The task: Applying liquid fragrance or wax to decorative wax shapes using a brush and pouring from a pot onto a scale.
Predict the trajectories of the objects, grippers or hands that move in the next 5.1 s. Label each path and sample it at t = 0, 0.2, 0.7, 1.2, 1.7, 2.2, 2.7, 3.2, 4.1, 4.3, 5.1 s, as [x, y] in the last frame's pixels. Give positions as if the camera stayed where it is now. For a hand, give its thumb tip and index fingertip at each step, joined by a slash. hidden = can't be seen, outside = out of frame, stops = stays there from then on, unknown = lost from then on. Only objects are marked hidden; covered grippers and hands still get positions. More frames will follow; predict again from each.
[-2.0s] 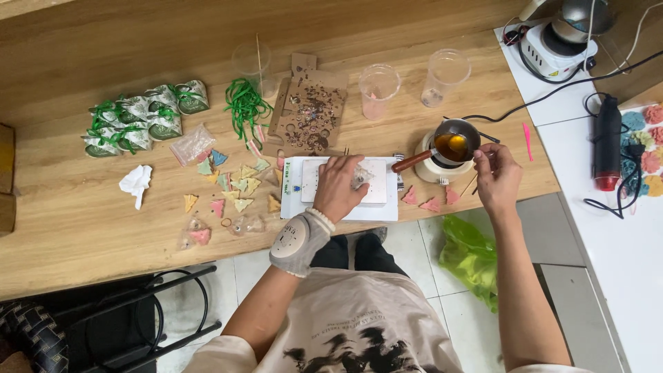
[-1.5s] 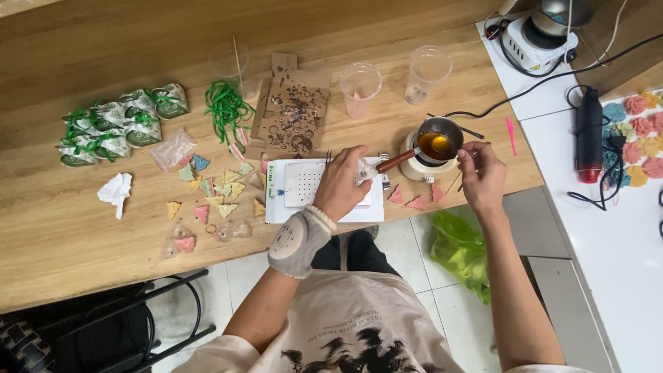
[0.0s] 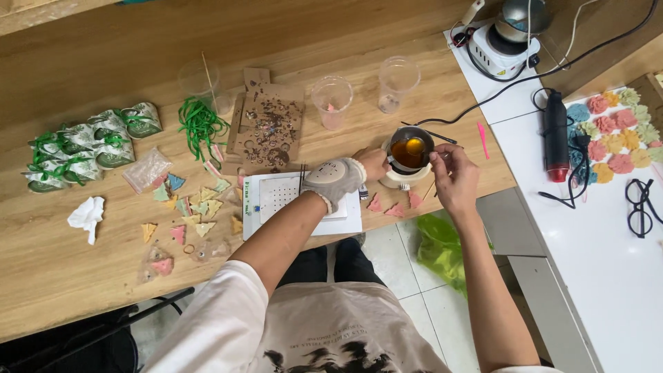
small steel pot with wooden handle: [411, 148] [412, 143] [348, 142] [266, 190] [261, 191] [239, 197] [240, 201] [244, 198] [271, 197] stops
metal measuring spoon with wire handle: [425, 149] [429, 143] [372, 142] [296, 184] [303, 193] [318, 200] [320, 201] [317, 203] [296, 208] [299, 203] [308, 194]
left hand: [389, 171]/[382, 167] [389, 161]/[382, 158] [324, 170]/[316, 172] [253, 220]/[253, 218] [252, 218]/[249, 217] [231, 226]/[228, 224] [232, 229]/[229, 229] [237, 227]/[234, 225] [260, 225]/[256, 223] stops
right hand: [434, 154]/[437, 150] [438, 149]/[441, 146] [392, 145]/[392, 137] [314, 182]/[314, 172] [317, 193]/[319, 181] [333, 204]/[334, 193] [330, 220]/[329, 209] [330, 232]/[326, 220] [308, 225]/[306, 213] [314, 213]/[314, 201] [330, 198]/[330, 186]

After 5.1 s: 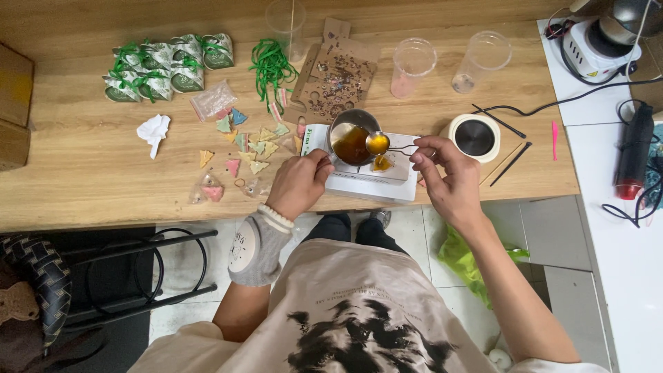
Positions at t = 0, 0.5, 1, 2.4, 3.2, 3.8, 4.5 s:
small steel pot with wooden handle: [354, 138] [319, 130] [323, 132] [366, 140] [338, 129] stops
metal measuring spoon with wire handle: [393, 147] [395, 160] [395, 158] [381, 156] [398, 158] stops
left hand: [331, 168]/[325, 163] [300, 163]/[294, 159] [304, 166]/[298, 159] [340, 173]/[334, 165] [316, 164]/[310, 154] [313, 161]/[309, 151] [310, 162]/[305, 154]
right hand: [416, 155]/[417, 143] [417, 171]/[420, 159] [408, 185]/[410, 171] [401, 165]/[404, 154] [419, 173]/[422, 159] [419, 173]/[421, 163] [410, 186]/[415, 173]

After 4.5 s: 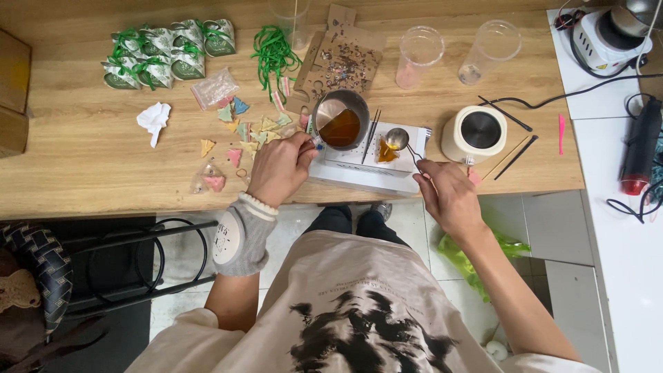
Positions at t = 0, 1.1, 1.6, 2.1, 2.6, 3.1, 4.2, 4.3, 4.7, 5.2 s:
small steel pot with wooden handle: [341, 119] [349, 130] [334, 126] [314, 130] [321, 130] [337, 128] [342, 135] [350, 135] [393, 124] [408, 121]
metal measuring spoon with wire handle: [409, 148] [368, 137] [326, 135] stops
clear triangular mold: [386, 152] [386, 152] [386, 152] [389, 152] [399, 142] stops
clear triangular mold: [253, 179] [253, 179] [253, 179] [253, 179] [253, 179] [253, 179] [250, 181] [250, 182] [254, 178] [335, 140]
left hand: [314, 153]/[310, 144] [324, 160]/[316, 158] [314, 160]/[298, 147] [296, 163]/[281, 154] [301, 164]/[287, 157] [326, 173]/[315, 171] [261, 182]/[250, 170] [254, 184]/[245, 171] [255, 184]/[246, 170] [346, 148]/[334, 131]
right hand: [416, 178]/[421, 165] [394, 146]/[398, 132] [399, 159]/[406, 129] [379, 170]/[398, 151] [388, 159]/[410, 139] [337, 168]/[325, 171] [355, 172]/[344, 176] [364, 171]/[353, 175] [406, 163]/[394, 170] [424, 159]/[409, 166]

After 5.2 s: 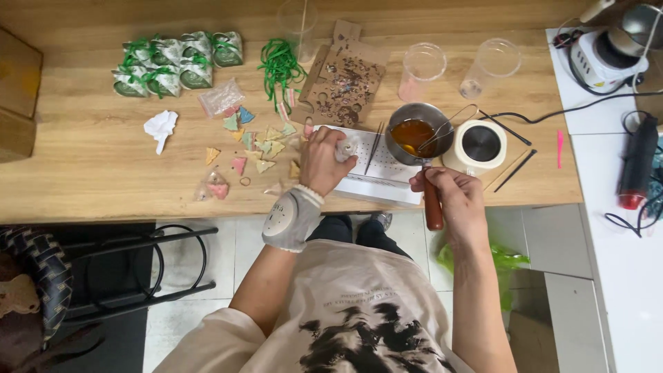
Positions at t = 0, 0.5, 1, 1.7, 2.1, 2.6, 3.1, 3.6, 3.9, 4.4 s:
small steel pot with wooden handle: [418, 134] [412, 124] [397, 125] [358, 113] [356, 121] [352, 122] [331, 115] [326, 112] [327, 112] [339, 120]
metal measuring spoon with wire handle: [439, 133] [439, 133] [439, 133] [365, 129] [368, 133] [379, 132] [384, 135] [384, 136] [384, 135] [380, 127]
clear triangular mold: [345, 150] [361, 157] stops
left hand: [354, 158]/[343, 140] [394, 173]/[403, 172] [369, 173]/[384, 169] [318, 152]/[329, 148] [316, 156]/[324, 149] [315, 153]/[322, 145] [299, 150]/[304, 141] [295, 148]/[299, 138] [295, 149]/[300, 139] [306, 156]/[310, 147]
right hand: [435, 172]/[419, 178] [413, 164]/[400, 167] [382, 168]/[376, 171] [389, 129]/[388, 118] [392, 113]/[386, 113] [404, 108]/[398, 109] [412, 114]/[405, 114] [412, 122]/[408, 122] [410, 126]/[410, 120] [410, 118]/[407, 113]

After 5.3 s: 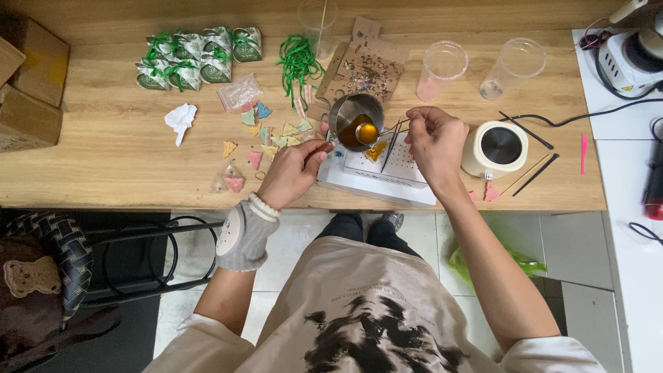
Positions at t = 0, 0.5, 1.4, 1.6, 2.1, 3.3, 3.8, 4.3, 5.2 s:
small steel pot with wooden handle: [356, 122] [339, 117] [346, 119] [358, 129] [362, 131] [349, 127] [340, 117] [318, 130] [314, 133]
metal measuring spoon with wire handle: [383, 132] [390, 135] [394, 131] [387, 125] [383, 138] [384, 129] [335, 144] stops
clear triangular mold: [374, 152] [374, 152] [374, 152] [374, 152] [374, 152] [374, 152] [374, 152] [373, 153] [407, 136]
left hand: [323, 154]/[328, 146] [310, 150]/[313, 142] [316, 153]/[318, 144] [328, 160]/[331, 152] [329, 163]/[334, 155] [319, 161]/[323, 154] [305, 158]/[312, 155] [290, 169]/[298, 165] [288, 173]/[295, 168]
right hand: [413, 112]/[408, 115] [416, 126]/[413, 124] [424, 133]/[423, 125] [411, 126]/[410, 118] [405, 130]/[402, 124] [418, 115]/[412, 113] [424, 85]/[414, 90] [385, 152]/[400, 125] [400, 147]/[419, 127]

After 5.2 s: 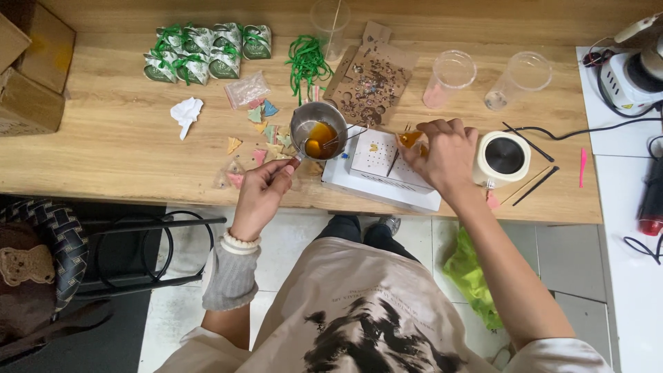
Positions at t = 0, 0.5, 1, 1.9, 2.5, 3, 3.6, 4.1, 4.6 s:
small steel pot with wooden handle: [318, 131] [323, 133] [326, 133] [328, 135] [368, 132] [348, 127] [359, 123] [418, 110] [465, 113]
clear triangular mold: [410, 139] [448, 145] [439, 152] [429, 158] stops
clear triangular mold: [233, 167] [233, 167] [233, 167] [233, 167] [233, 167] [233, 167] [233, 167] [227, 158] [283, 133]
left hand: [291, 169]/[297, 165] [296, 170]/[303, 165] [296, 171]/[303, 165] [299, 173]/[307, 167] [343, 177]/[345, 174] [327, 179]/[321, 162] [345, 199]/[336, 166] [244, 171]/[228, 163] [291, 135]/[288, 120]
right hand: [402, 149]/[421, 131] [443, 158]/[457, 135] [433, 167]/[448, 143] [436, 175]/[429, 141] [386, 197]/[383, 194] [334, 172]/[316, 174] [360, 168]/[343, 178] [413, 160]/[394, 169] [457, 159]/[435, 168]

